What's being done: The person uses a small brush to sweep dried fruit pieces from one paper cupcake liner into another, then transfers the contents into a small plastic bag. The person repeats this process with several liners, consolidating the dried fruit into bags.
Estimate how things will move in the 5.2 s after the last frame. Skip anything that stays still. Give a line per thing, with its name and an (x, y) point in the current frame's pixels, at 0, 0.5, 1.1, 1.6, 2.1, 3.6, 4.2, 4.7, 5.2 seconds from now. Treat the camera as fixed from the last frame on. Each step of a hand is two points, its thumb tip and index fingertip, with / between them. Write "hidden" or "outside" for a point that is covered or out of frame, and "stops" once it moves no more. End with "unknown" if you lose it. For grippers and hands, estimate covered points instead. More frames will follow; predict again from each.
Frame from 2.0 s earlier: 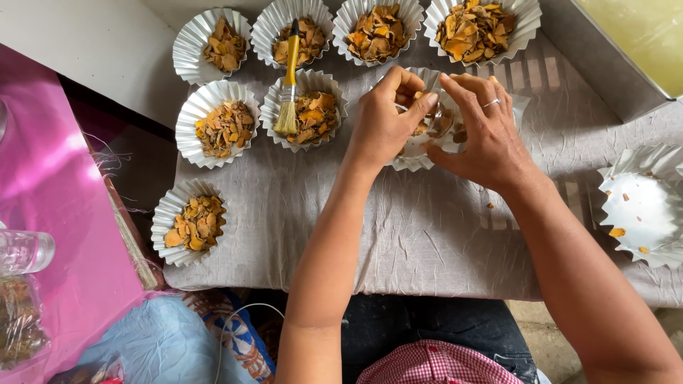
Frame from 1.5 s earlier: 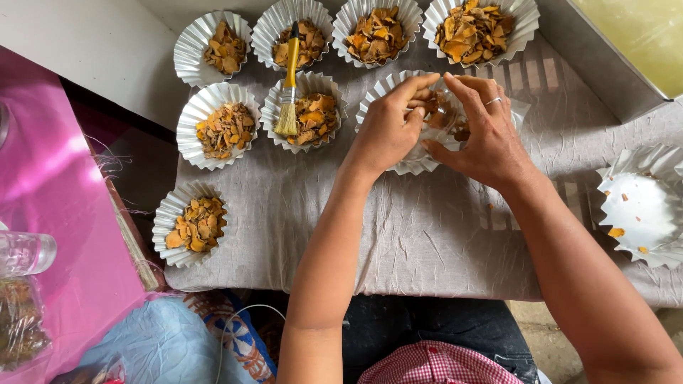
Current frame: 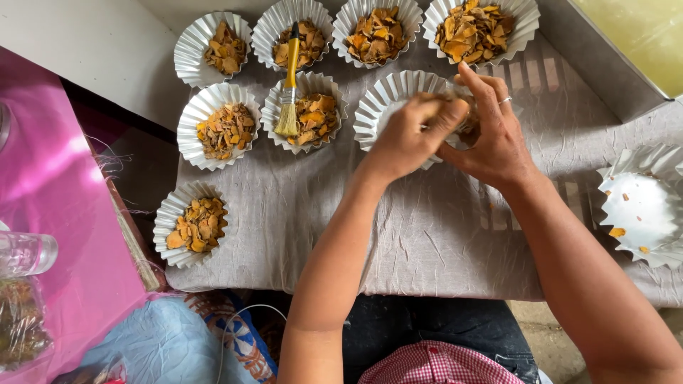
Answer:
small clear plastic bag: (465, 115) (462, 110) (480, 95) (477, 97) (475, 99) (481, 95) (473, 98) (473, 100) (463, 110)
left hand: (459, 114)/(459, 123) (477, 129)/(469, 127) (417, 101)/(418, 90) (424, 136)/(432, 108) (402, 158)/(407, 127) (435, 138)/(431, 128) (401, 155)/(418, 137) (399, 143)/(415, 141) (427, 106)/(429, 101)
right hand: (437, 140)/(465, 66) (451, 135)/(470, 80) (445, 123)/(491, 67) (447, 122)/(490, 65) (445, 125)/(486, 66) (445, 119)/(491, 58) (442, 126)/(484, 62) (444, 128)/(483, 68) (437, 140)/(469, 73)

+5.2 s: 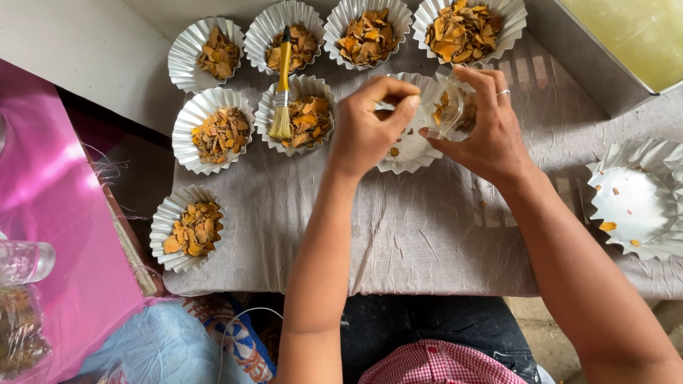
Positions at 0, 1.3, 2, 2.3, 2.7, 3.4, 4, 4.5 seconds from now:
small clear plastic bag: (452, 108) (459, 104) (458, 102) (459, 101) (461, 102) (449, 116) (459, 143) (455, 154)
left hand: (415, 105)/(418, 99) (401, 109)/(400, 110) (408, 128)/(411, 123) (398, 136)/(411, 124) (396, 128)/(405, 112) (453, 140)/(446, 107) (439, 150)/(440, 139) (443, 125)/(441, 107)
right hand: (428, 138)/(457, 71) (428, 135)/(461, 68) (429, 132)/(466, 65) (430, 131)/(466, 65) (431, 133)/(467, 65) (431, 148)/(464, 70) (471, 108)/(446, 104) (457, 124)/(456, 124)

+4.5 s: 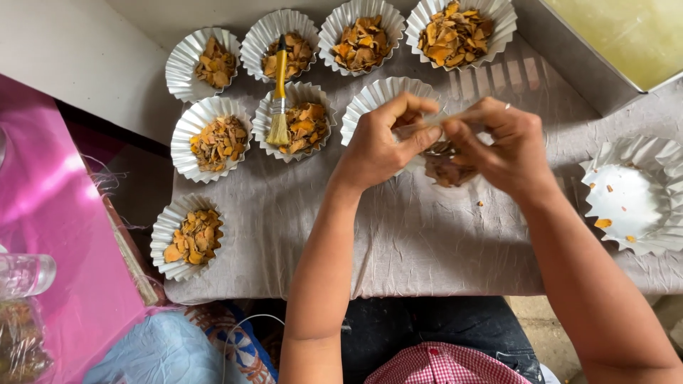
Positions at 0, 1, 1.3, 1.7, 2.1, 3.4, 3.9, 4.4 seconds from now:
small clear plastic bag: (450, 158) (616, 174) stops
large fluted silver cup: (392, 123) (392, 123) (384, 133) (420, 137) (425, 130) stops
small fluted cup of dried pieces: (295, 122) (295, 122) (295, 122) (295, 122) (300, 120) (375, 124) stops
yellow-handled brush: (280, 91) (280, 91) (280, 91) (280, 91) (281, 84) (286, 85) (317, 105) (334, 113)
left hand: (437, 130)/(435, 112) (379, 104)/(376, 106) (385, 181)/(375, 154) (415, 190)/(430, 168) (286, 96)/(270, 95) (290, 98)/(292, 96) (315, 100)/(304, 98) (342, 107)/(329, 100)

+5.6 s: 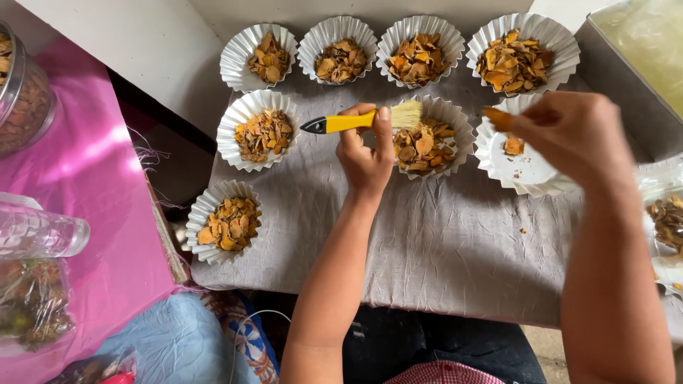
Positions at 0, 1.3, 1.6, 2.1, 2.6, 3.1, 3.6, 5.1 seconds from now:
yellow-handled brush: (363, 121) (372, 118) (366, 117) (368, 118) (377, 124) (356, 116) (365, 125) (394, 129)
left hand: (386, 117)/(378, 112) (390, 114)/(383, 110) (386, 113)/(378, 108) (388, 114)/(379, 109) (400, 118)/(393, 113) (376, 112)/(369, 107) (390, 117)/(384, 112) (408, 124)/(405, 109)
right hand: (497, 128)/(515, 138) (519, 127)/(520, 120) (449, 134)/(446, 128) (433, 140)/(430, 134) (448, 121)/(447, 120) (443, 129)/(443, 136) (428, 127)/(427, 119) (441, 120)/(442, 119)

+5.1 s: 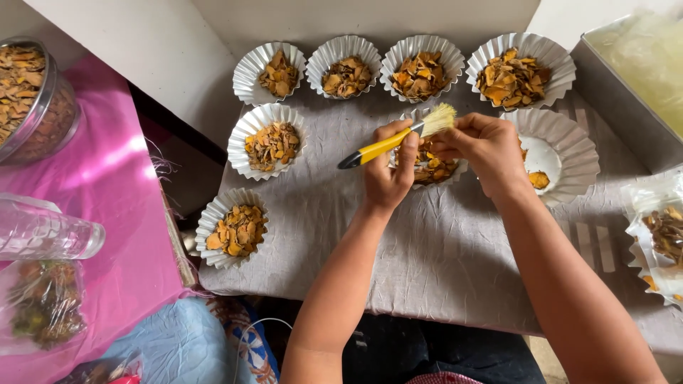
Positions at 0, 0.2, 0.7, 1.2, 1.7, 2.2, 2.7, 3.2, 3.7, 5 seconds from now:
yellow-handled brush: (397, 139) (400, 136) (378, 128) (372, 129) (375, 126) (378, 129) (396, 138) (370, 130) (382, 135) (376, 134)
left hand: (411, 135)/(408, 120) (415, 137)/(414, 128) (394, 127)/(390, 120) (390, 125)/(388, 117) (391, 126)/(389, 122) (392, 127)/(390, 121) (415, 137)/(412, 133) (385, 125)/(382, 120) (398, 133)/(397, 126) (392, 130)/(391, 126)
right hand: (443, 131)/(444, 130) (476, 111)/(473, 112) (461, 138)/(459, 140) (435, 134)/(434, 127) (517, 136)/(518, 125) (441, 139)/(442, 132) (500, 114)/(502, 109) (422, 179)/(415, 171) (438, 139)/(434, 131) (465, 128)/(463, 126)

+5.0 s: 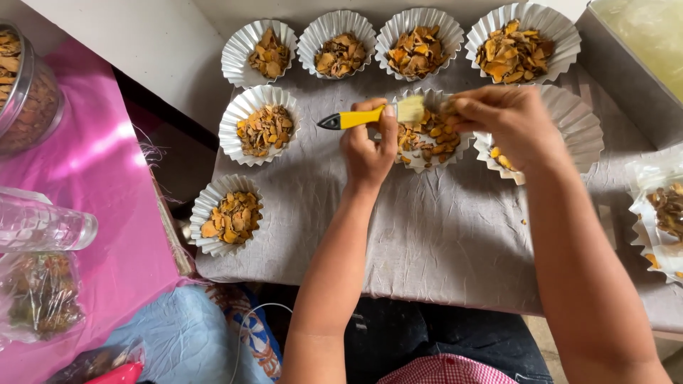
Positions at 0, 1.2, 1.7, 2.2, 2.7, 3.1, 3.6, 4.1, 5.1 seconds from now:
yellow-handled brush: (371, 115) (377, 115) (355, 111) (356, 111) (354, 112) (361, 110) (363, 109) (364, 108) (369, 112)
left hand: (387, 111)/(387, 107) (393, 112)/(392, 105) (369, 104)/(366, 98) (372, 105)/(370, 99) (376, 108)/(377, 106) (376, 106)/(377, 107) (378, 105)/(378, 103) (379, 105)/(379, 104) (381, 106)/(383, 100)
right hand: (464, 107)/(462, 105) (482, 117)/(484, 110) (427, 135)/(430, 132) (429, 129)/(429, 119) (431, 121)/(432, 119) (502, 120)/(501, 116) (424, 146)/(428, 137) (425, 135)/(434, 133) (448, 99)/(444, 103)

